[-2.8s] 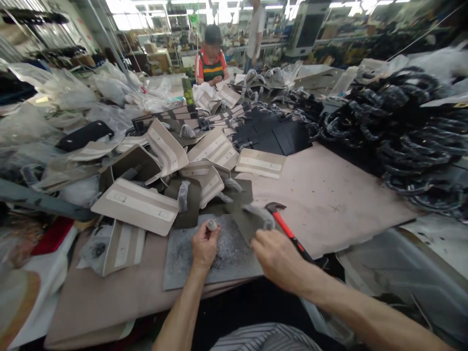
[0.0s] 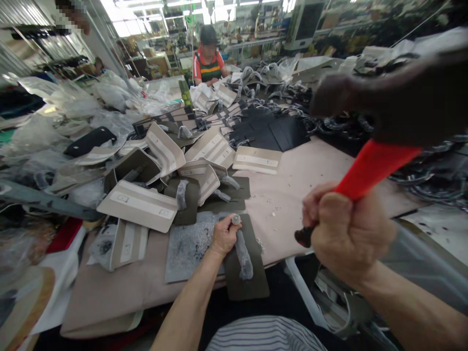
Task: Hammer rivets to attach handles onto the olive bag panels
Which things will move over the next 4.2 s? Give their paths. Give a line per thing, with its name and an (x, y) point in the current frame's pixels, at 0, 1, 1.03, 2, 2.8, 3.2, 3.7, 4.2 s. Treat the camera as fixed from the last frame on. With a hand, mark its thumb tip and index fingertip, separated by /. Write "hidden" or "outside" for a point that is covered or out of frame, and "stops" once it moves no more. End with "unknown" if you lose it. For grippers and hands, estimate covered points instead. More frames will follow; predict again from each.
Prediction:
claw hammer with red and black handle: (373, 161) (290, 228) (290, 228) (290, 228) (290, 228) (290, 228) (291, 232) (282, 229)
metal rivet punch: (235, 221) (230, 216) (223, 212) (228, 214) (233, 219) (233, 222) (237, 223) (236, 226)
left hand: (239, 225)/(242, 222) (234, 217)/(233, 215) (232, 213)/(230, 213) (235, 218)/(232, 213) (240, 223)/(239, 220) (241, 227)/(240, 222) (241, 229)/(244, 226) (240, 229)/(243, 227)
right hand: (296, 210)/(293, 217) (241, 269)/(236, 265) (239, 268)/(235, 264) (236, 239)/(240, 227) (236, 243)/(240, 246) (249, 241)/(247, 237) (282, 225)/(282, 228) (280, 230)/(288, 236)

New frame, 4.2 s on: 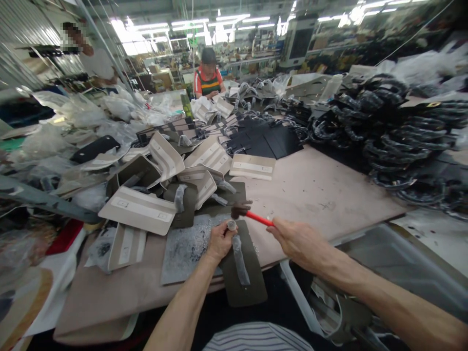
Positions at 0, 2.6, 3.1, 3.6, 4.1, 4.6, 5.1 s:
metal rivet punch: (231, 225) (200, 223) (198, 224) (195, 225) (218, 209) (226, 209) (228, 208)
olive bag panel with handle and beige backing: (253, 167) (244, 160) (237, 184) (226, 222) (242, 239) (243, 236) (247, 231)
left hand: (235, 228)/(238, 226) (208, 223)/(207, 221) unknown
right hand: (269, 225)/(278, 232) (256, 166)/(260, 155) unknown

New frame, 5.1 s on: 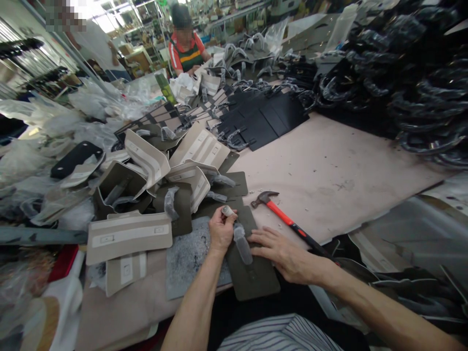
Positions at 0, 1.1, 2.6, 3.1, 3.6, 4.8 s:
claw hammer with red and black handle: (291, 224) (278, 194) (303, 253) stops
metal rivet punch: (227, 212) (232, 216) hidden (229, 217) (227, 217) (194, 217)
right hand: (275, 258)/(251, 253) (277, 203)/(285, 211) unknown

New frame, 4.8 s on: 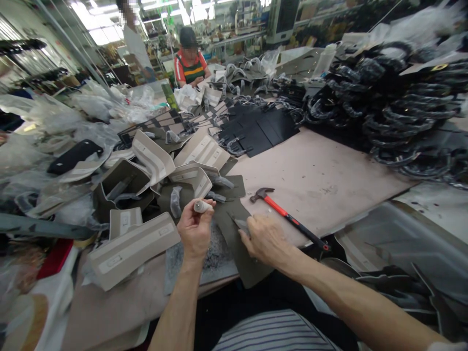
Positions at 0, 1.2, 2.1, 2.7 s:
claw hammer with red and black handle: (287, 215) (284, 213) (274, 221) (291, 176)
metal rivet punch: (201, 207) (224, 215) (231, 218) (233, 218)
olive bag panel with handle and beige backing: (243, 240) (249, 255) stops
left hand: (213, 208)/(204, 200) (230, 216)/(227, 212) (236, 221)/(238, 218) (236, 221)/(239, 218)
right hand: (243, 230)/(249, 229) (287, 218)/(291, 215) (269, 224)/(276, 227) (284, 202)/(284, 210)

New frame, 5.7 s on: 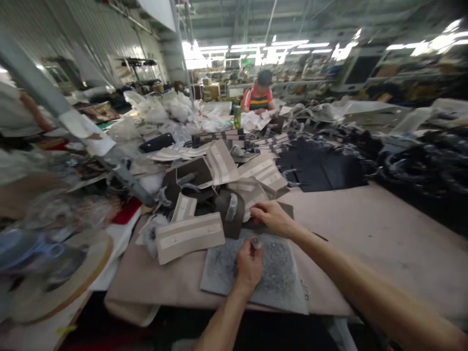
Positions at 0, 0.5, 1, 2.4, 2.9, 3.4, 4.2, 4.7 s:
claw hammer with red and black handle: hidden (329, 264) (329, 264) (332, 271) (365, 242) (385, 244) (341, 273) (341, 273)
metal rivet punch: (255, 245) hidden hidden (280, 235) (291, 242) (288, 242) (287, 242) (265, 214)
olive bag panel with handle and beige backing: (190, 237) (190, 242) (295, 293) (292, 289) (292, 289) (292, 289) (290, 288) (304, 264)
right hand: (251, 210)/(250, 213) (193, 227)/(189, 226) (313, 285)/(303, 278) (336, 279)/(336, 276) (364, 257)/(361, 270) (380, 258)/(373, 265) (301, 305)/(293, 296) (302, 262)/(305, 249)

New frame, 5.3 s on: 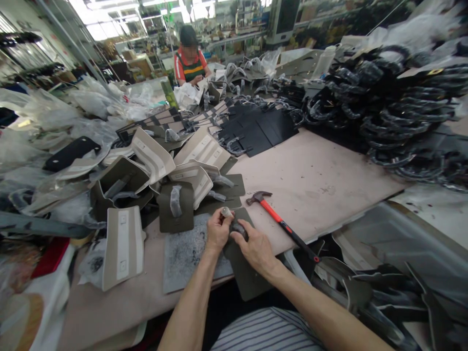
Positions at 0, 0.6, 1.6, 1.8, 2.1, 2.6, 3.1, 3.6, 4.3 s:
claw hammer with red and black handle: (280, 221) (280, 221) (283, 227) (275, 212) (298, 169) (276, 218) stops
metal rivet punch: (226, 213) (228, 213) (232, 218) (234, 218) (234, 216) (234, 219) (216, 212) (213, 216) (215, 216)
olive bag panel with handle and beige backing: (247, 253) (247, 255) (249, 256) (249, 256) (249, 256) (249, 256) (237, 177) (218, 43) hidden
left hand: (232, 214)/(230, 211) (234, 216)/(233, 213) (236, 221)/(239, 218) (236, 221)/(240, 219) (236, 221)/(240, 220) (236, 222)/(240, 220) (225, 213)/(227, 215) (219, 216)/(218, 213) (220, 218)/(221, 217)
right hand: (234, 232)/(238, 220) (238, 233)/(236, 233) (274, 215)/(275, 223) (272, 220)/(278, 226) (289, 200)/(290, 207) (278, 220)/(281, 228) unknown

